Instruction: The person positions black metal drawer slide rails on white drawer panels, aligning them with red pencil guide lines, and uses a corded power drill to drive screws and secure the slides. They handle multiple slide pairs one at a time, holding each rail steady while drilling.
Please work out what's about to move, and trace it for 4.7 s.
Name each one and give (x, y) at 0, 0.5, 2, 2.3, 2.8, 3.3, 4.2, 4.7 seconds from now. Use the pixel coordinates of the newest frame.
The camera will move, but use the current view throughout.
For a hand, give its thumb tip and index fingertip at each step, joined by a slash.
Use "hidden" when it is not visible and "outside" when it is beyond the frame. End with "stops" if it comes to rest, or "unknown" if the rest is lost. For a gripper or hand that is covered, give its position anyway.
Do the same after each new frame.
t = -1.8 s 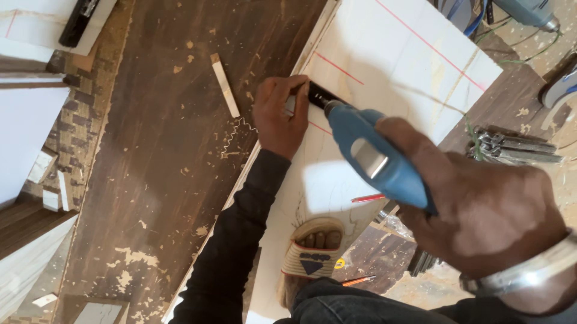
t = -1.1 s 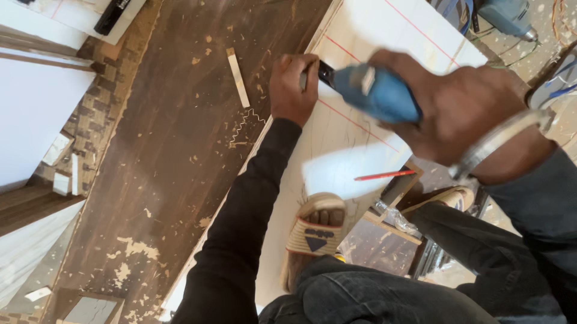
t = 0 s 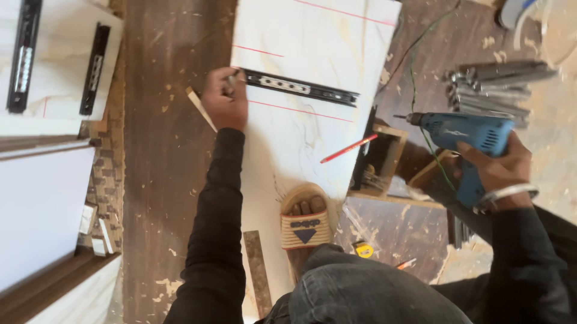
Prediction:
blue corded power drill: (469, 137) (429, 155) (487, 107) (470, 121) (454, 126) (447, 129) (442, 127) (428, 126)
left hand: (241, 74)/(234, 72) (237, 75)/(230, 74) (334, 104)/(340, 107) (337, 93)/(349, 95) (336, 93)/(348, 93) (360, 119)/(364, 99) (368, 122)/(368, 99) (374, 116)/(387, 101)
right hand: (462, 144)/(475, 135) (423, 160)/(442, 151) (489, 142)/(496, 107) (479, 156)/(496, 105) (468, 163)/(503, 108) (460, 161)/(496, 113) (455, 161)/(489, 114) (437, 164)/(443, 119)

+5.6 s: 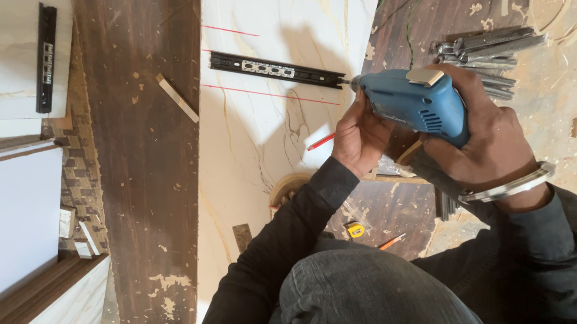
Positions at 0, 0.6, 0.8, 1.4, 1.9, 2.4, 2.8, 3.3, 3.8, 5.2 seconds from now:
blue corded power drill: (415, 103) (418, 108) (444, 109) (418, 128) stops
black metal drawer slide rail: (352, 132) (352, 132) (352, 132) (352, 132) (352, 132) (358, 129) (455, 68) (307, 54) (305, 67) (495, 59)
left hand: (358, 94)/(371, 87) (357, 94)/(370, 87) (360, 104)/(373, 93) (316, 104)/(322, 93) (333, 103)/(341, 96) (341, 142)/(335, 121) (314, 123)/(308, 107) (173, 67)/(172, 58) (256, 41)/(245, 23) (323, 54)/(317, 49)
right hand: (435, 140)/(438, 68) (429, 135)/(434, 69) (453, 138)/(463, 79) (423, 138)/(420, 123) (373, 127)/(380, 113) (354, 125)/(363, 124) (457, 68)/(463, 59) (348, 49)/(324, 29) (361, 57)/(379, 11) (463, 73)/(487, 45)

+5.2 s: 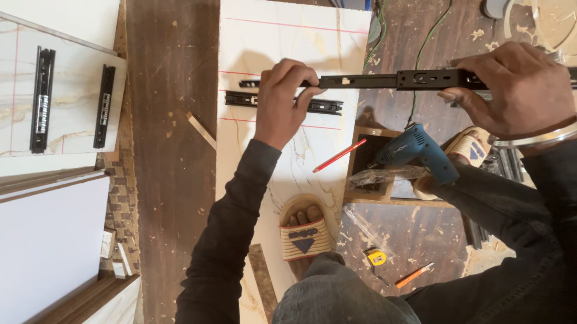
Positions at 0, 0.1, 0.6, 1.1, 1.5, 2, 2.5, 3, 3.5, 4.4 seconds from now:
black metal drawer slide rail: (460, 79) (461, 80) (569, 5) (455, 52) (342, 75) (313, 48) (303, 34) (283, 22) (293, 17) (287, 17)
thin black inner slide rail: (329, 82) (330, 86) outside hidden hidden hidden hidden hidden hidden hidden
small wooden strip: (202, 131) (202, 131) (203, 130) (204, 130) (204, 130) (175, 54) (226, 15) (224, 8) stops
left hand: (317, 87)/(311, 83) (321, 90)/(314, 87) outside (175, 21)/(151, 9) (206, 121)/(184, 125) (182, 67)/(173, 53) (232, 36)/(220, 19) (230, 35)/(226, 25) (232, 26)/(224, 23) (227, 23)/(217, 9)
right hand: (452, 94)/(472, 67) (447, 93)/(469, 66) (526, 67)/(529, 66) (502, 67)/(500, 78) (388, 87)/(401, 95) (346, 76)/(358, 59) (326, 55)/(329, 36) (266, 46)/(270, 15) (318, 50)/(324, 28) (315, 59)/(320, 32)

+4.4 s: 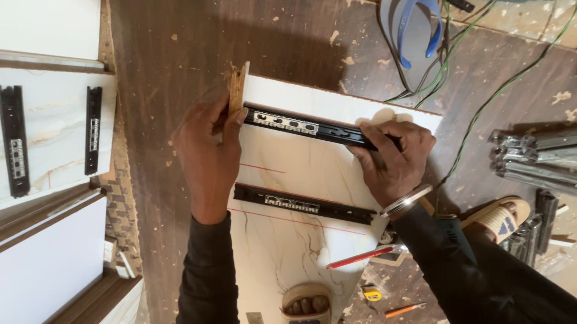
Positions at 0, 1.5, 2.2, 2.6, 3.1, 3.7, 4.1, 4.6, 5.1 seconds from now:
black metal drawer slide rail: (323, 131) (317, 135) (318, 135) (318, 133) (320, 131) (319, 119) (319, 116) (316, 127) (320, 132)
small wooden strip: (238, 92) (234, 97) (231, 99) (234, 95) (234, 93) (238, 87) (245, 231) (304, 289) (304, 289)
left hand: (240, 112)/(228, 91) (240, 116)/(229, 98) (237, 119)/(226, 99) (239, 118)/(228, 96) (238, 116)/(229, 94) (241, 100)/(235, 95) (242, 229)/(246, 216) (341, 150)/(357, 137) (334, 147)/(336, 145)
right hand: (350, 151)/(363, 125) (349, 155)/(357, 130) (346, 154)/(359, 129) (346, 154)/(359, 128) (346, 149)/(362, 126) (347, 141)/(366, 120) (344, 135)/(362, 115) (347, 141)/(360, 119) (344, 151)/(362, 126)

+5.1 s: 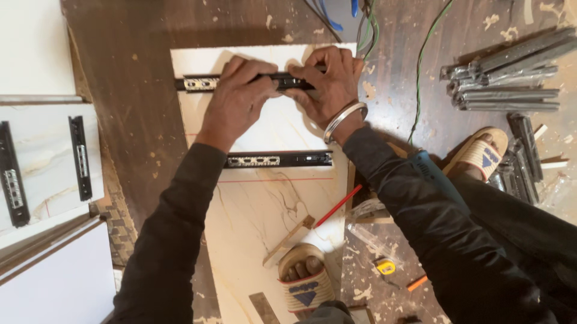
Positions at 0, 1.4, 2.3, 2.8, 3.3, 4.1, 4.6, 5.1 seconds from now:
blue corded power drill: (428, 171) (399, 189) (407, 222) (383, 213) stops
left hand: (273, 94)/(273, 89) (272, 95)/(265, 95) stops
right hand: (287, 99)/(293, 69) (380, 170)/(388, 169) (396, 198)/(411, 196) (367, 180)/(371, 180) (358, 179)/(359, 174) (380, 144)/(384, 144) stops

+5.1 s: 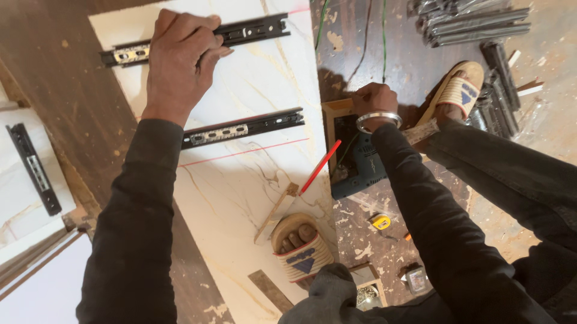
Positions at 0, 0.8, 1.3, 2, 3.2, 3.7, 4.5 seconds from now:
blue corded power drill: (365, 160) (368, 156) (370, 159) (401, 112) (356, 22) (310, 36) (243, 38)
right hand: (355, 96)/(359, 94) (359, 163)/(390, 173) (360, 172)/(371, 172) (406, 133)/(396, 128) (433, 23)/(433, 11) (422, 22)/outside (405, 21)/outside

